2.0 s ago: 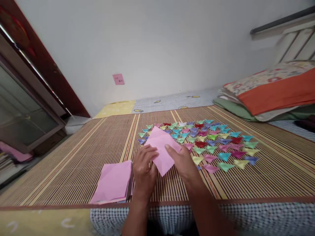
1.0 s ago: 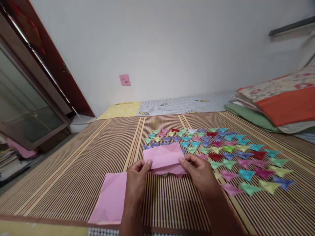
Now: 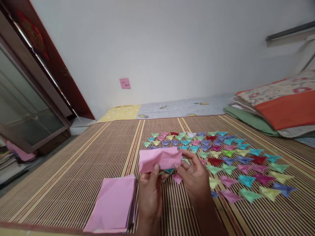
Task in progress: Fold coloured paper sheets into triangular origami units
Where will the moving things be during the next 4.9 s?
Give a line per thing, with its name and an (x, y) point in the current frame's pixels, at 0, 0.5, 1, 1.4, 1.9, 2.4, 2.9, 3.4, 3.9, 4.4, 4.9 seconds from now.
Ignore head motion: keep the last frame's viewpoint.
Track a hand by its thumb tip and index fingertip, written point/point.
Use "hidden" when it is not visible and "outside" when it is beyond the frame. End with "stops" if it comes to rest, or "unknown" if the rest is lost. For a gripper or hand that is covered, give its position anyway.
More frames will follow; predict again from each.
pink paper sheet: (160, 159) (164, 165) (157, 165) (157, 158) (157, 160) (169, 177) (157, 167) (159, 165) (165, 174) (171, 182) (168, 168)
left hand: (161, 163)/(159, 160) (150, 162)/(151, 167) (156, 163)/(156, 173) (158, 163)/(162, 166) (161, 166)/(161, 172) (164, 173)/(166, 168) (154, 165)/(147, 158) (162, 169)/(161, 167) (164, 172)/(168, 168) (171, 180)/(175, 177) (163, 165)/(165, 158)
right hand: (175, 162)/(181, 151) (177, 162)/(178, 165) (178, 172)/(170, 161) (174, 166)/(175, 172) (173, 167)/(174, 159) (175, 171)/(174, 173) (169, 177)/(161, 178) (171, 168)/(172, 174) (176, 164)/(174, 170) (171, 176)/(170, 178) (174, 169)/(174, 175)

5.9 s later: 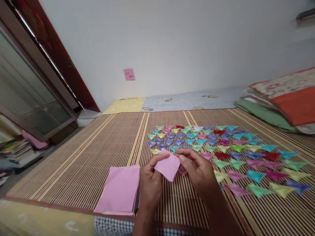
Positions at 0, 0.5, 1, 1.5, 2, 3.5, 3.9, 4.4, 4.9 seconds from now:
pink paper sheet: (168, 167) (174, 160) (180, 174) (182, 178) (172, 168) (166, 172) (166, 173) (170, 177) (166, 171)
left hand: (166, 163)/(169, 156) (161, 157)/(167, 154) (178, 169)/(177, 175) (176, 167)/(173, 165) (170, 164)/(173, 162) (166, 168)/(167, 163) (165, 162)/(170, 161) (171, 166)/(174, 165) (167, 168)/(165, 158)
right hand: (179, 156)/(174, 154) (181, 154)/(181, 159) (178, 157)/(177, 162) (178, 156)/(177, 164) (177, 157)/(178, 167) (173, 162)/(175, 167) (171, 162)/(174, 169) (171, 162)/(172, 168) (170, 165)/(171, 171)

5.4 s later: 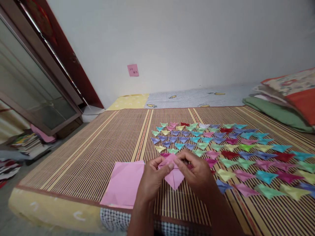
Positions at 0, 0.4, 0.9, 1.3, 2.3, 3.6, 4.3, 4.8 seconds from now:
pink paper sheet: (173, 172) (174, 166) (170, 161) (171, 165) (170, 166) (173, 163) (170, 167) (169, 169)
left hand: (174, 163)/(173, 166) (171, 162)/(168, 154) (164, 155)/(168, 154) (168, 157)/(167, 158) (168, 156)/(163, 160) (168, 157)/(170, 162) (170, 159)/(169, 165) (170, 160)/(167, 168)

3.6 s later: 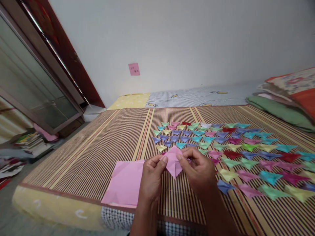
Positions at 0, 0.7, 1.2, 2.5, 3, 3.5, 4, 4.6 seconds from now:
pink paper sheet: (174, 162) (171, 167) (170, 169) (172, 170) (169, 166) (170, 168) (178, 173) (174, 171)
left hand: (170, 156)/(172, 161) (172, 158)/(170, 164) (171, 159)/(169, 168) (174, 161)/(172, 168) (169, 158)/(167, 164) (171, 160)/(168, 165) (179, 165)/(174, 172) (177, 163)/(174, 171)
right hand: (179, 154)/(181, 162) (173, 159)/(177, 166) (174, 161)/(177, 166) (175, 158)/(179, 166) (172, 161)/(175, 168) (179, 158)/(178, 160) (179, 156)/(179, 166) (178, 160)/(178, 164)

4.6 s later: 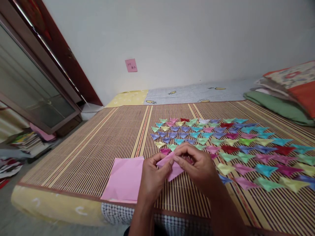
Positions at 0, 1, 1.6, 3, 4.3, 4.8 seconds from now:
pink paper sheet: (172, 167) (175, 163) (170, 166) (177, 154) (169, 155) (167, 156)
left hand: (175, 158)/(172, 166) (165, 157)/(166, 166) (170, 159)/(161, 164) (167, 152)/(167, 160) (171, 159)/(170, 157) (169, 157)/(168, 158)
right hand: (176, 156)/(176, 160) (178, 151)/(180, 158) (174, 151)/(175, 149) (172, 155)/(170, 151) (174, 158)/(172, 160) (171, 154)/(175, 162)

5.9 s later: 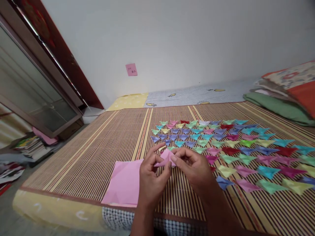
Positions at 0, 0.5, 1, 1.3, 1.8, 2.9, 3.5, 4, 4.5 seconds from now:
pink paper sheet: (167, 158) (169, 156) (169, 156) (170, 156) (169, 156) (162, 156) (162, 156) (166, 158) (174, 164)
left hand: (169, 160)/(166, 170) (167, 156)/(165, 161) (166, 155)/(162, 161) (165, 156)/(162, 162) (164, 154)/(158, 158) (164, 157)/(161, 159) (164, 158)/(161, 160) (168, 159)/(166, 162) (178, 164)/(174, 167)
right hand: (172, 155)/(175, 162) (173, 153)/(175, 160) (173, 153)/(174, 160) (173, 153)/(175, 160) (174, 152)/(176, 159) (164, 162)/(168, 161) (168, 158)/(172, 167) (176, 154)/(174, 155) (173, 155)/(176, 160)

